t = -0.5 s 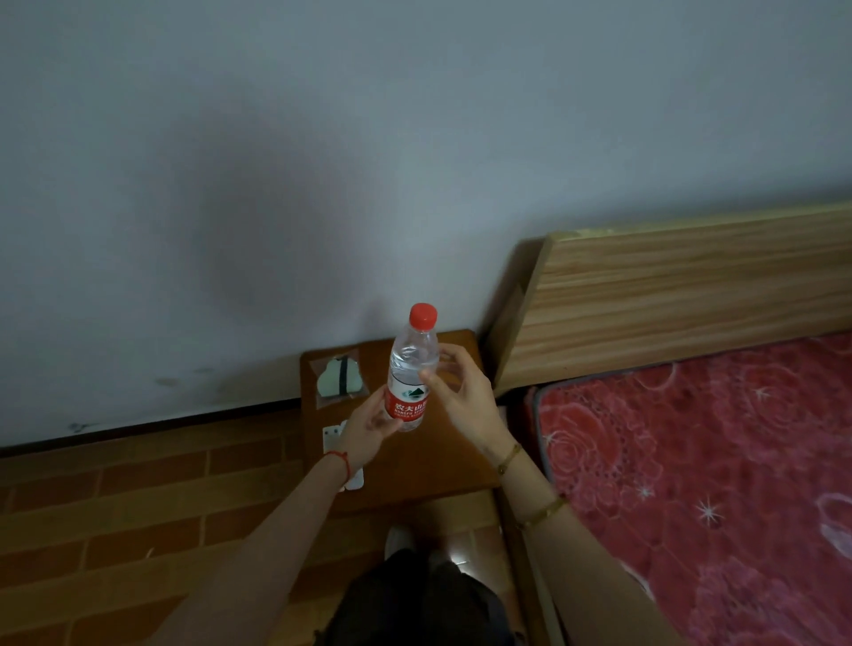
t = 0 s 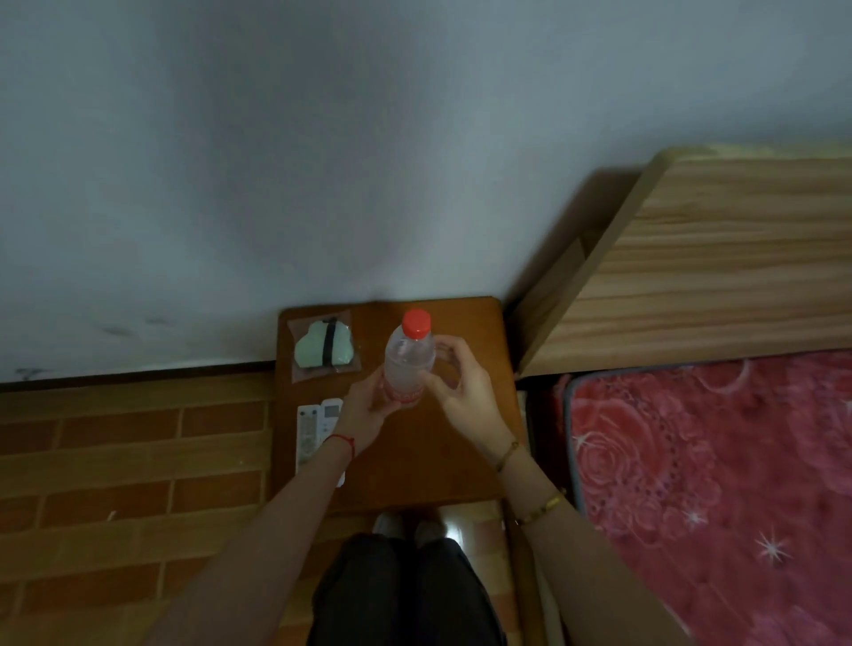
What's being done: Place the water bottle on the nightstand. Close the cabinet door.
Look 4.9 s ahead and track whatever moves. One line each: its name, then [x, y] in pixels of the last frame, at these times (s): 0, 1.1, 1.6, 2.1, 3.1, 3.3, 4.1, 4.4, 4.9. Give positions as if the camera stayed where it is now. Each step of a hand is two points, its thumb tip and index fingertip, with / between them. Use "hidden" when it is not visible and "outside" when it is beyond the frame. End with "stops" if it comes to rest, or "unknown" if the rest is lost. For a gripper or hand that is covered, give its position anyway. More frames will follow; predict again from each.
clear water bottle with red cap: [409, 358] [419, 398] [416, 405] [416, 405] [416, 405] [416, 405] hidden hidden hidden
left hand: [401, 405]/[400, 370] [401, 424]/[409, 395] [377, 418]/[372, 379] [312, 468]/[318, 398] unknown
right hand: [417, 373]/[428, 342] [432, 409]/[437, 380] [449, 412]/[464, 381] [496, 432]/[514, 369] outside unknown

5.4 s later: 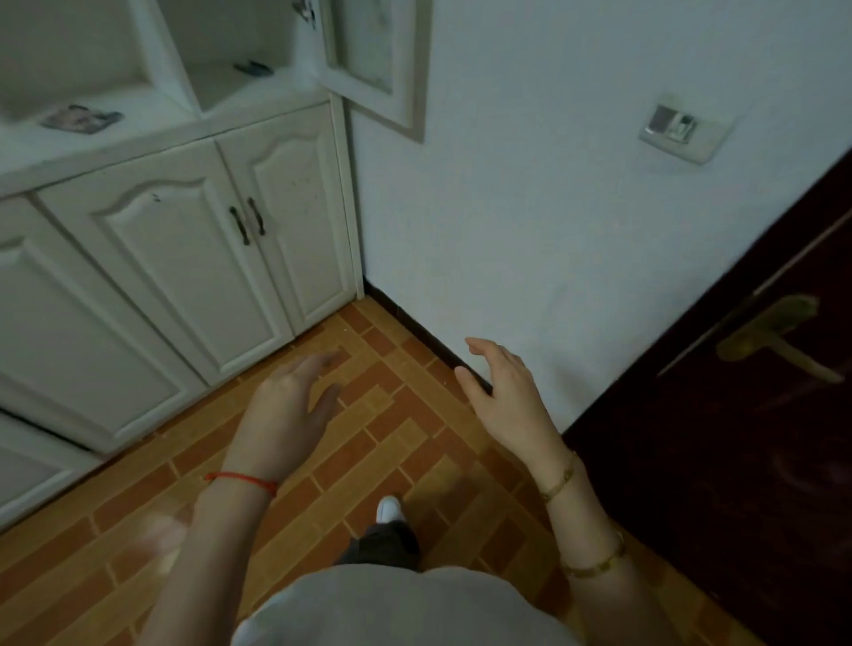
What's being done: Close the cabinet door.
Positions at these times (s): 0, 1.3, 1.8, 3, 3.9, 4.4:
white cabinet door with glass panel: [366, 47] [366, 47] [366, 47] outside outside outside
left hand: [339, 387]/[337, 352] [344, 53]/[341, 32] outside outside outside outside
right hand: [459, 364]/[466, 336] [400, 43]/[402, 30] outside outside outside outside

